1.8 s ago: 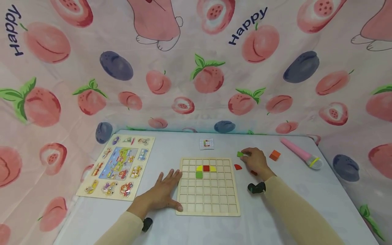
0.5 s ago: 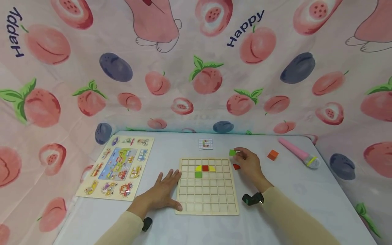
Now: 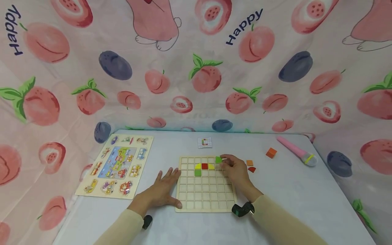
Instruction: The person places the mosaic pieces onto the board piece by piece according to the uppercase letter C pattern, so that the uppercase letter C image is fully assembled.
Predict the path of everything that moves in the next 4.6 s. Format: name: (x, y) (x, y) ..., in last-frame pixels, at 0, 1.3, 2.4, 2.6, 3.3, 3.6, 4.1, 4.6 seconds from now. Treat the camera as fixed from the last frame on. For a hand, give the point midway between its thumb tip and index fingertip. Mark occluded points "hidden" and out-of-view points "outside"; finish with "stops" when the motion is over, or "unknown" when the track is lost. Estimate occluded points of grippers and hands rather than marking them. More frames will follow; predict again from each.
green square tile: (219, 160) (198, 178) stops
right hand: (221, 160) (200, 178) (200, 179) (200, 178) (238, 160) (249, 162) (253, 169) (252, 171)

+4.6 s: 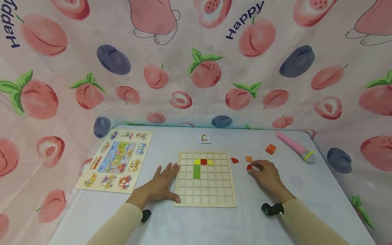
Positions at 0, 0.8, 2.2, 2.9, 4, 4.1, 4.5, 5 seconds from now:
red quarter-circle tile: (249, 167) (248, 168) (243, 168) (242, 164) (200, 178) (199, 180) (197, 182) (197, 182)
right hand: (251, 167) (249, 167) (246, 168) (245, 164) (201, 178) (200, 180) stops

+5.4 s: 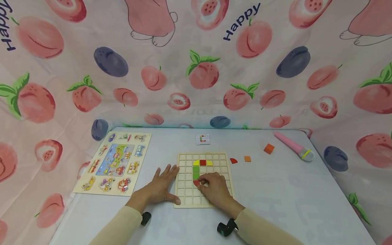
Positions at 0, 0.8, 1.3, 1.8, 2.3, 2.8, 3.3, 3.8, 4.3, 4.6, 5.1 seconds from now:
light orange square tile: (247, 159) (247, 159) (247, 159) (247, 159) (247, 159) (247, 159) (247, 159) (249, 157) (249, 156) (246, 155) (238, 155)
right hand: (198, 183) (199, 183) (202, 180) (217, 167) (243, 158) (250, 158) (250, 159) (251, 158) (252, 156) (251, 155) (241, 156)

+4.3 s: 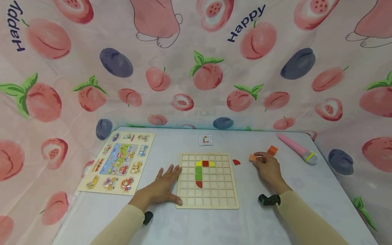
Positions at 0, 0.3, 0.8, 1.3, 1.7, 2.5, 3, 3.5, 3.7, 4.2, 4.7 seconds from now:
light orange square tile: (252, 158) (249, 156) (241, 157) (222, 166) (211, 177) (207, 183) stops
right hand: (255, 158) (254, 157) (244, 157) (225, 167) (213, 178) (210, 184) (209, 184) (209, 184) (209, 184) (209, 185) (212, 180)

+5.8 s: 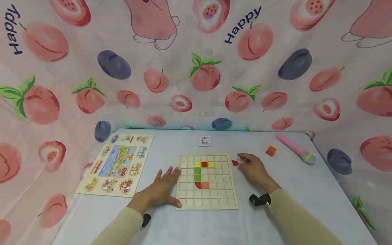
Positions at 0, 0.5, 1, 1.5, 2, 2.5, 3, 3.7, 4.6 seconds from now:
red quarter-circle tile: (235, 163) (237, 164) (236, 166) (236, 167) (236, 167) (235, 168) (237, 167) (237, 165) (217, 182)
right hand: (238, 160) (238, 165) (237, 165) (237, 167) (237, 166) (236, 167) (237, 167) (238, 166) (216, 182)

